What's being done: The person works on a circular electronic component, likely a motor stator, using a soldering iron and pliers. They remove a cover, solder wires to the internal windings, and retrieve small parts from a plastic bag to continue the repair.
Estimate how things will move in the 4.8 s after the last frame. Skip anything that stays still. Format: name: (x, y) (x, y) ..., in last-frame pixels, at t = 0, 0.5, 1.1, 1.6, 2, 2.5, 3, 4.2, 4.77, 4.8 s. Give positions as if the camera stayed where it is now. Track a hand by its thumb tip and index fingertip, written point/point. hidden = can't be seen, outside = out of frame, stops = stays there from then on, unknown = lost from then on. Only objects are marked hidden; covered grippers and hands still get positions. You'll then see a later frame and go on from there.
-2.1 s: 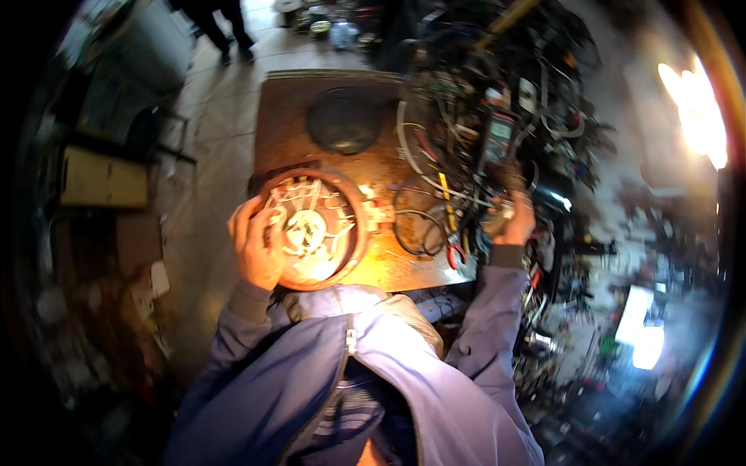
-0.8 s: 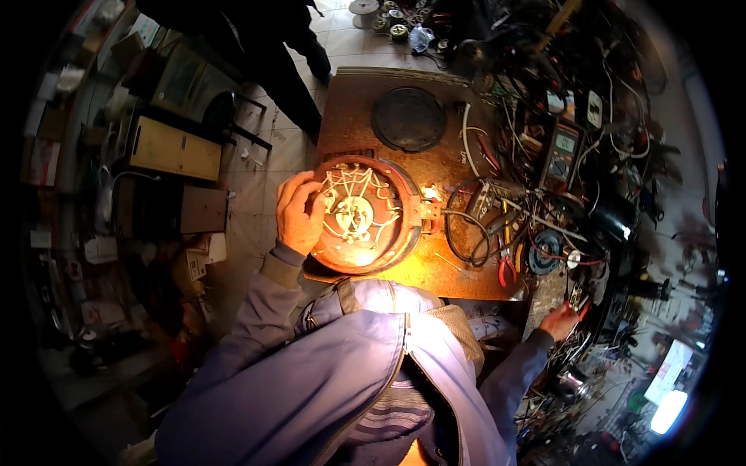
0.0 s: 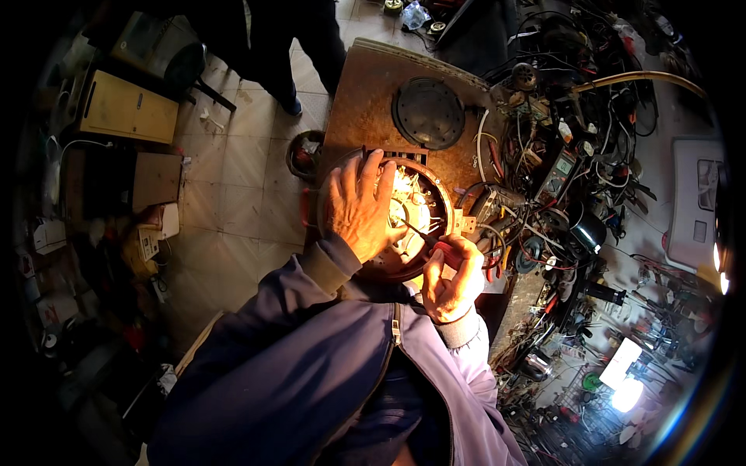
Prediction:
red-handled screwdriver: (436, 243) (426, 228) (412, 214) (421, 212) (423, 215) (427, 204) (417, 207) (397, 235) stops
left hand: (399, 223)/(390, 162) (398, 225)/(392, 163) (404, 225)/(394, 163) (390, 248)/(378, 177) (401, 237)/(378, 173) (396, 228)/(376, 169) (398, 232)/(378, 173) (360, 205)/(354, 169) stops
right hand: (437, 249)/(453, 236) (428, 247)/(440, 231) (417, 240)/(424, 239) (426, 225)/(439, 228) (420, 229)/(436, 233) (419, 226)/(433, 233) (417, 255)/(419, 248) (424, 231)/(429, 228) (429, 233)/(433, 226) (429, 232)/(434, 226)

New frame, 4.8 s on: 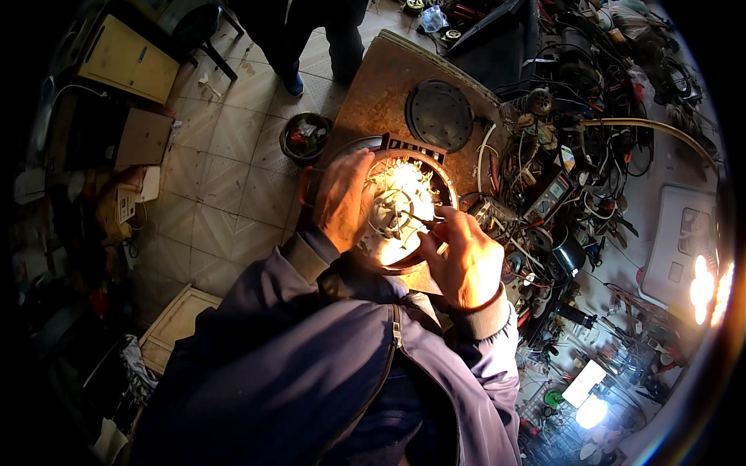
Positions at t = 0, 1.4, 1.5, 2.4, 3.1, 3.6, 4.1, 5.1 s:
red-handled screwdriver: (431, 225) (442, 226) (440, 225) (425, 221) (421, 215) (425, 205) (424, 209) (423, 218)
left hand: (369, 191)/(370, 155) (373, 187)/(369, 154) (373, 188)/(369, 155) (394, 231)/(398, 171) (410, 209)/(404, 161) (399, 198)/(399, 160) (401, 213)/(403, 163) (392, 214)/(403, 175)
right hand: (435, 232)/(441, 226) (448, 236)/(453, 219) (444, 235)/(449, 221) (416, 224)/(435, 221) (409, 225)/(431, 227) (410, 235)/(416, 228) (419, 236)/(426, 225) (431, 235)/(432, 220)

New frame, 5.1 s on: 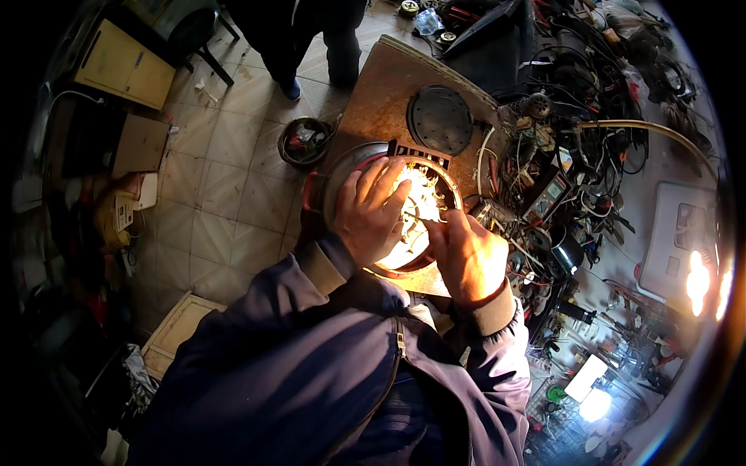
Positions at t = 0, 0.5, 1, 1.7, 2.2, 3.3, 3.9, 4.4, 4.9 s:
round red and steel cooker with exposed wiring: (394, 210) (399, 210) (399, 211) (401, 213) (400, 214) (397, 212) (400, 216) (393, 207) (373, 195)
red-handled screwdriver: (429, 223) (434, 222) (440, 223) (458, 232) (465, 235) (458, 232) (490, 252) (491, 258) (459, 235)
left hand: (397, 219)/(408, 180) (394, 207)/(405, 178) (387, 206)/(399, 178) (382, 205)/(399, 184) (382, 199)/(396, 185) (386, 204)/(393, 193) (381, 211)/(384, 208) (366, 203)/(369, 202) (340, 176)/(336, 154)
right hand: (438, 238)/(438, 224) (441, 235)/(443, 226) (447, 235)/(447, 220) (450, 233)/(456, 222) (454, 236)/(459, 224) (454, 236)/(459, 226) (492, 260)/(490, 254) (495, 249)/(488, 249) (474, 239)/(472, 239)

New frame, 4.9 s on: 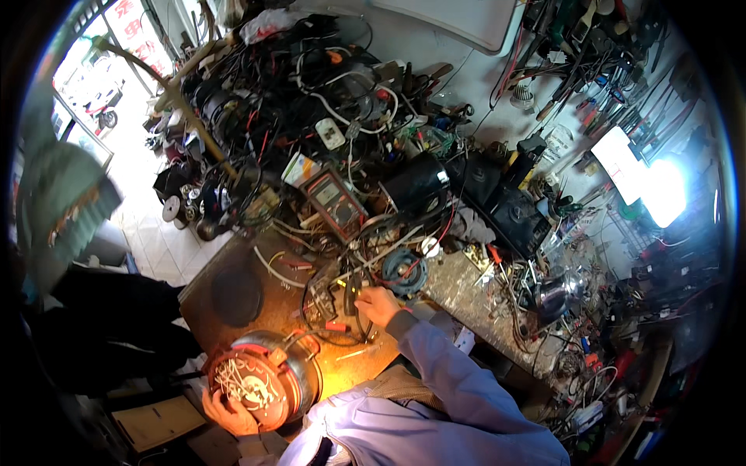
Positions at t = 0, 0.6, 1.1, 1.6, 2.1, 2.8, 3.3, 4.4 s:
round red and steel cooker with exposed wiring: (262, 380) (249, 397) (242, 392) (242, 378) (240, 375) (237, 386) (248, 389) (262, 394)
shiny steel kettle: (557, 297) (557, 297) (557, 297) (557, 297) (564, 291) (571, 306) (572, 282) (568, 275)
black electric kettle: (416, 186) (416, 186) (416, 186) (416, 186) (416, 186) (416, 186) (416, 186) (398, 181)
left hand: (230, 398)/(217, 392) (206, 406)/(205, 409) (197, 402)/(197, 405) (195, 389)/(197, 391) (191, 386)/(190, 387) (193, 394)/(196, 390) (199, 403)/(201, 404) (211, 412)/(216, 411)
right hand: (355, 302)/(360, 300) (418, 291)/(423, 302) (433, 299)/(436, 306) (463, 327)/(463, 330) (548, 304)/(548, 308) (561, 325)/(561, 326) (546, 293)/(556, 284) (427, 189)/(435, 190)

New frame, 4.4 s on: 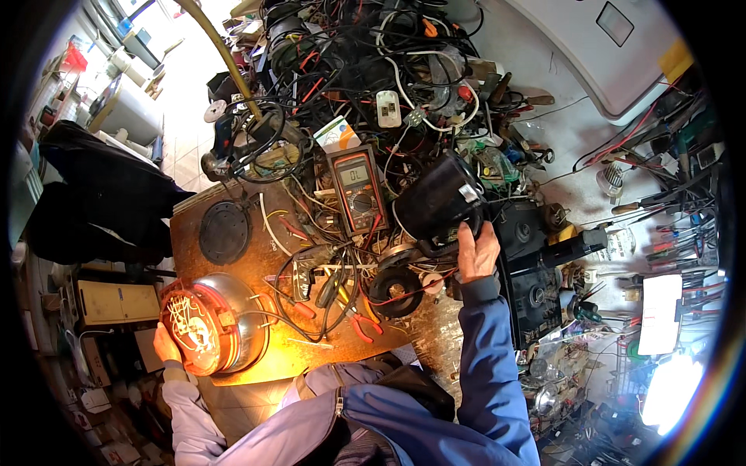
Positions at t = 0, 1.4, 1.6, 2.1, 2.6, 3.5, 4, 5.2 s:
black electric kettle: (438, 200) (417, 228) (425, 225) (424, 232) stops
gray cloth rag: (489, 283) (489, 283) (489, 283) (489, 283) (489, 283) (459, 311) (435, 324) (439, 327)
left hand: (158, 323)/(163, 322) (266, 282)/(276, 273) (286, 305)/(292, 302) (347, 326)/(353, 322) (399, 342)/(405, 334) (420, 329)/(432, 324) (392, 331)/(401, 328) (489, 265)/(488, 253)
right hand: (464, 224)/(472, 228) (440, 248)/(435, 250) (446, 239)/(441, 245) (522, 346)/(504, 346) (553, 322)/(537, 321) (560, 325)/(544, 325) (561, 325)/(545, 325) (545, 328)/(532, 330)

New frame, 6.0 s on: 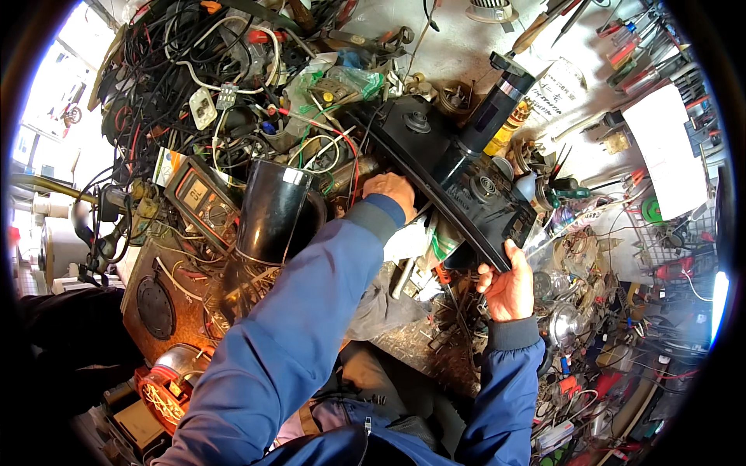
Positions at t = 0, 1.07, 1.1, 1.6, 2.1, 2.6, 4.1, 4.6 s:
round red and steel cooker with exposed wiring: (175, 387) (175, 387) (175, 387) (184, 399) (194, 383) stops
black kettle base panel with spout: (450, 175) (328, 290) (328, 290) hidden hidden hidden hidden hidden
brown-handled socket driver: hidden (267, 390) (256, 394) (172, 414) (163, 417) stops
left hand: (405, 210)/(396, 201) (259, 436)/(273, 406) (258, 442)/(266, 409) (195, 435)/(182, 434) (197, 415)/(181, 412) stops
right hand: (513, 241)/(498, 250) (274, 422)/(267, 398) (261, 435)/(254, 410) (178, 420)/(166, 408) (160, 417)/(155, 408) (167, 422)/(162, 421) (173, 420)/(165, 417) (168, 422)/(157, 416)

